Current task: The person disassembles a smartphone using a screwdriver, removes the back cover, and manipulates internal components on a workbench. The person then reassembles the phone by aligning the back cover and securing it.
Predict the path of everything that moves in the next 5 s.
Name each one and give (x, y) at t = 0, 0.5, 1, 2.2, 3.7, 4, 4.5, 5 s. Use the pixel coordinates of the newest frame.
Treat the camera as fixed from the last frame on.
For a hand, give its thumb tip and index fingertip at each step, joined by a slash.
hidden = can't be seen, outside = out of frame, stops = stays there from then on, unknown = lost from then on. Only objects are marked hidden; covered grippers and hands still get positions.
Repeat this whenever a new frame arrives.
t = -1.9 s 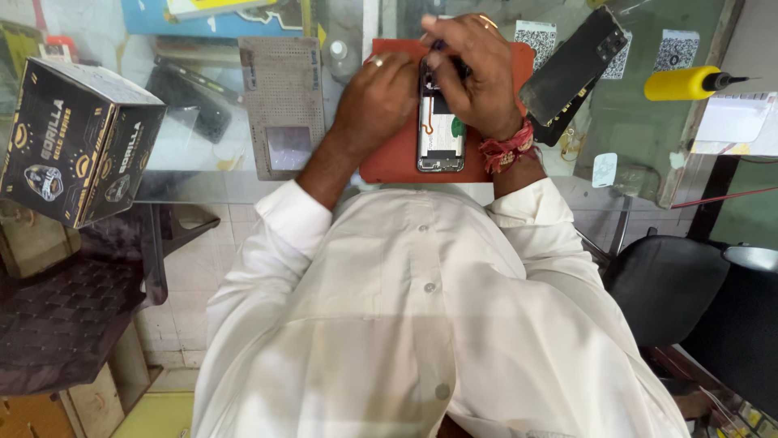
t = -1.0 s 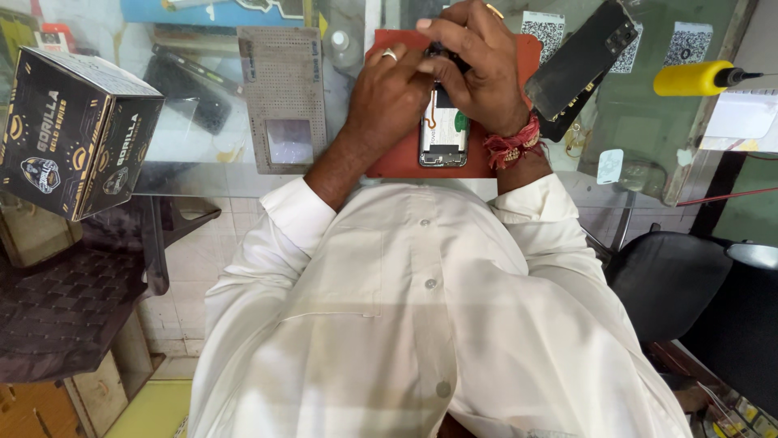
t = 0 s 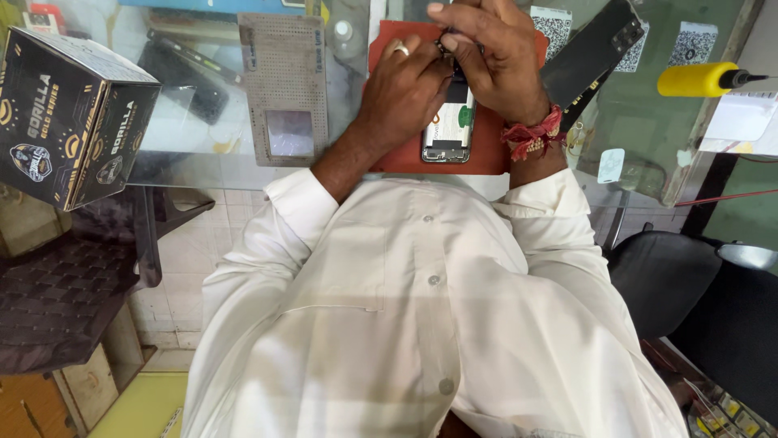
dark blue precision screwdriver: (445, 35) (442, 40) (441, 34) (443, 34) (474, 35) (472, 37) (462, 37) (465, 34)
left hand: (446, 81)/(447, 65) (444, 79)/(448, 71) (454, 81)/(451, 67) (388, 56)/(386, 44) (431, 52)/(433, 41) (430, 58)/(428, 55) (442, 53)/(437, 42) (403, 50)/(405, 44)
right hand: (446, 31)/(437, 8) (439, 38)/(430, 13) (441, 32)/(431, 8) (442, 34)/outside (466, 44)/(484, 3) (465, 43)/(480, 7) (452, 40)/(463, 9) (458, 40)/(460, 6)

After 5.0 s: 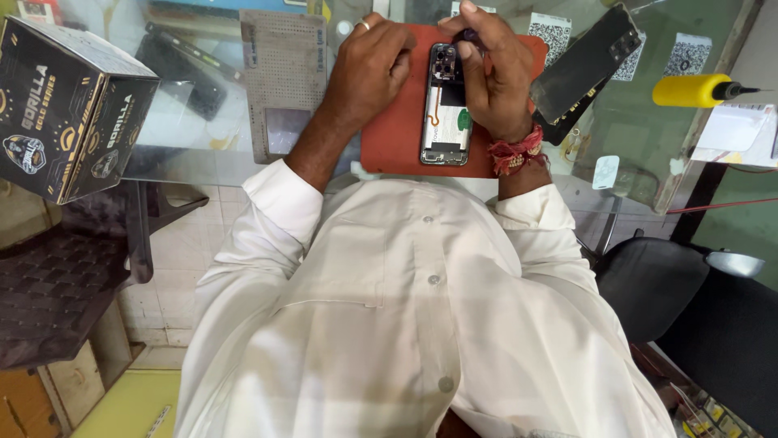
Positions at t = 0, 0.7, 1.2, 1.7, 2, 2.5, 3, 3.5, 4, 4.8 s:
dark blue precision screwdriver: (469, 35) (464, 28) (455, 36) (461, 34) (458, 41) (465, 35) (468, 30) (485, 32) (494, 45) (490, 51)
left hand: (405, 49)/(408, 43) (421, 86)/(419, 73) (427, 75)/(432, 60) (430, 75)/(437, 59) (430, 75)/(439, 59) (432, 72)/(437, 65) (433, 69)/(437, 60) (438, 63)/(434, 52) (444, 54)/(441, 53) (447, 60)/(440, 55)
right hand: (462, 41)/(466, 6) (467, 33)/outside (451, 34)/(450, 10) (454, 48)/(460, 11) (444, 50)/(453, 20) (465, 44)/outside (462, 39)/outside (478, 39)/(503, 2) (482, 49)/(506, 11) (474, 53)/(501, 19)

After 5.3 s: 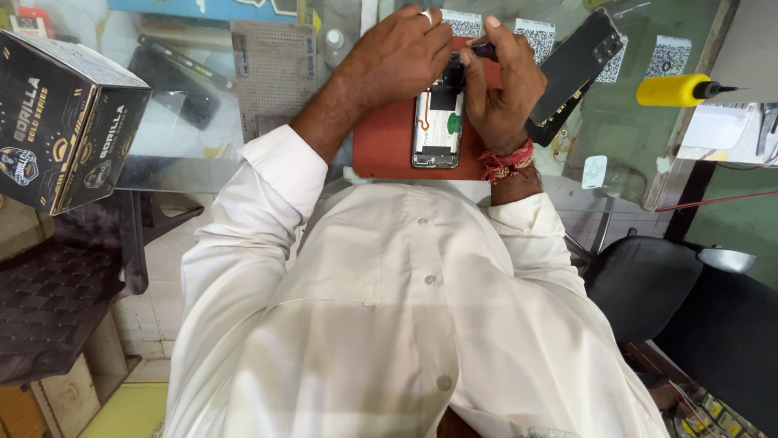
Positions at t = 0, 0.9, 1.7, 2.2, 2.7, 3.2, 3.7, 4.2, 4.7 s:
dark blue precision screwdriver: (483, 50) (475, 42) (476, 38) (477, 37) (472, 44) (472, 45) (511, 53) (530, 63) (508, 81)
left hand: (437, 58)/(428, 54) (396, 60)/(404, 49) (435, 118)/(435, 95) (427, 134)/(425, 109) (444, 100)/(435, 82) (437, 88)/(433, 83) (446, 67)/(449, 60) (439, 63)/(434, 60) (401, 58)/(400, 55)
right hand: (465, 51)/(491, 19) (473, 46)/(479, 15) (474, 40)/(474, 4) (472, 40)/outside (457, 48)/(469, 4) (461, 55)/(478, 18) (501, 59)/(537, 25) (517, 69)/(574, 35) (498, 85)/(535, 52)

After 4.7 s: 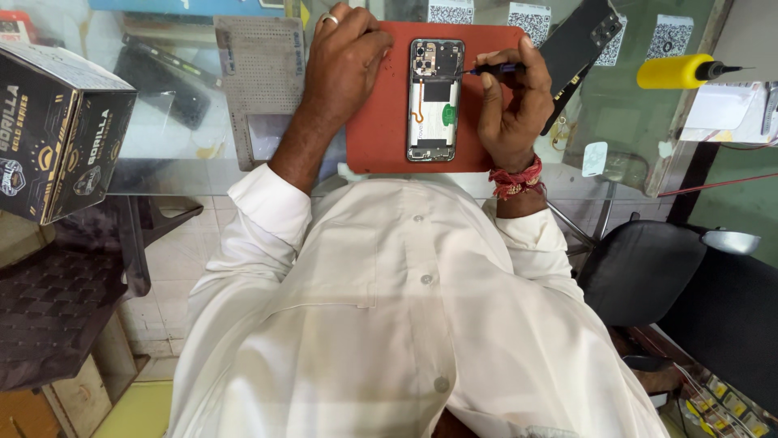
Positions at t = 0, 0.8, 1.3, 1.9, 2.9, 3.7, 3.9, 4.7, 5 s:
dark blue precision screwdriver: (498, 68) (507, 70) (498, 52) (487, 46) (476, 49) (486, 46) (485, 46) (488, 55) (489, 53)
left hand: (388, 49)/(387, 46) (445, 86)/(443, 79) (383, 61)/(384, 54) (381, 70)/(384, 63) (442, 111)/(440, 96) (424, 48)/(421, 40) (452, 45)/(450, 38) (451, 41)/(450, 32) (464, 41)/(453, 36)
right hand: (489, 72)/(526, 36) (498, 77)/(549, 40) (490, 55)/(526, 18) (489, 46)/(500, 11) (486, 46)/(485, 13) (468, 49)/(483, 17) (475, 57)/(491, 17) (475, 57)/(491, 34) (483, 58)/(495, 24)

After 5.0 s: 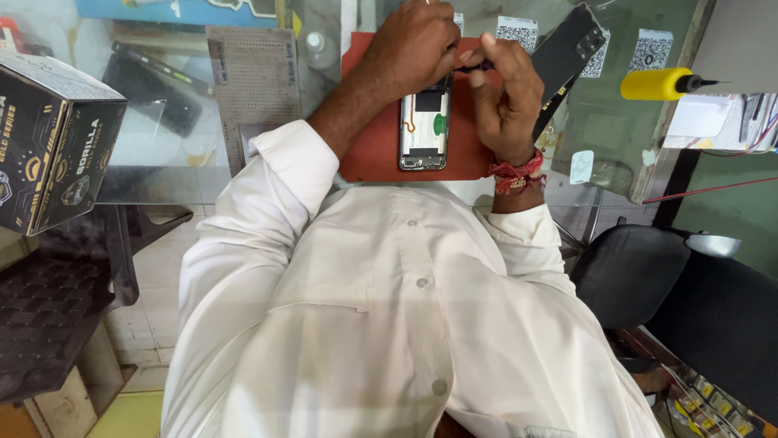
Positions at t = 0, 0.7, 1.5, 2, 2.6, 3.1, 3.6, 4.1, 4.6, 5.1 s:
dark blue precision screwdriver: (479, 66) (472, 66) (497, 57) (499, 54) (470, 57) (476, 46) (469, 45) (473, 42) (472, 49) (489, 49)
left hand: (454, 53)/(444, 48) (430, 101)/(439, 85) (442, 86)/(439, 77) (408, 64)/(400, 61) (370, 78)/(371, 72) (360, 78)/(364, 61) (426, 141)/(421, 125) (416, 148)/(407, 131) (404, 144)/(401, 121) (410, 128)/(405, 114)
right hand: (473, 70)/(484, 39) (454, 72)/(483, 35) (490, 61)/(531, 23) (490, 59)/(534, 24) (460, 57)/(477, 33) (478, 46)/(486, 7) (479, 38)/(479, 3) (472, 39)/(482, 3) (454, 48)/(472, 14) (480, 53)/(517, 16)

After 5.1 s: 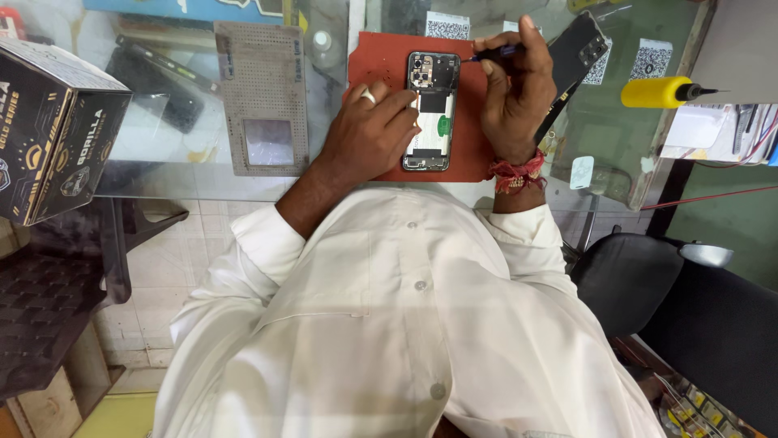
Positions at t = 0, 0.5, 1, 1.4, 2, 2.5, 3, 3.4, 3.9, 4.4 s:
opened smartphone: (430, 112) (434, 116) (433, 119) (432, 119) (429, 120) (430, 106) (432, 97) (418, 133) (416, 126) (416, 102)
dark blue precision screwdriver: (497, 52) (492, 56) (507, 58) (516, 58) (529, 72) (461, 120) (438, 116) (432, 142) (553, 66) (498, 122)
left hand: (417, 129)/(412, 115) (447, 108)/(447, 74) (449, 68)/(446, 69) (452, 71)/(449, 68) (457, 66)/(453, 60) (373, 53)/(369, 47) (367, 69)/(365, 54) (362, 100)/(362, 73) (418, 159)/(422, 111) (427, 147)/(432, 108)
right hand: (488, 56)/(527, 20) (484, 61)/(518, 25) (498, 63)/(539, 32) (506, 62)/(550, 33) (521, 76)/(569, 50) (410, 141)/(485, 68) (416, 130)/(480, 53) (429, 162)/(421, 74) (532, 75)/(534, 66) (487, 121)/(526, 102)

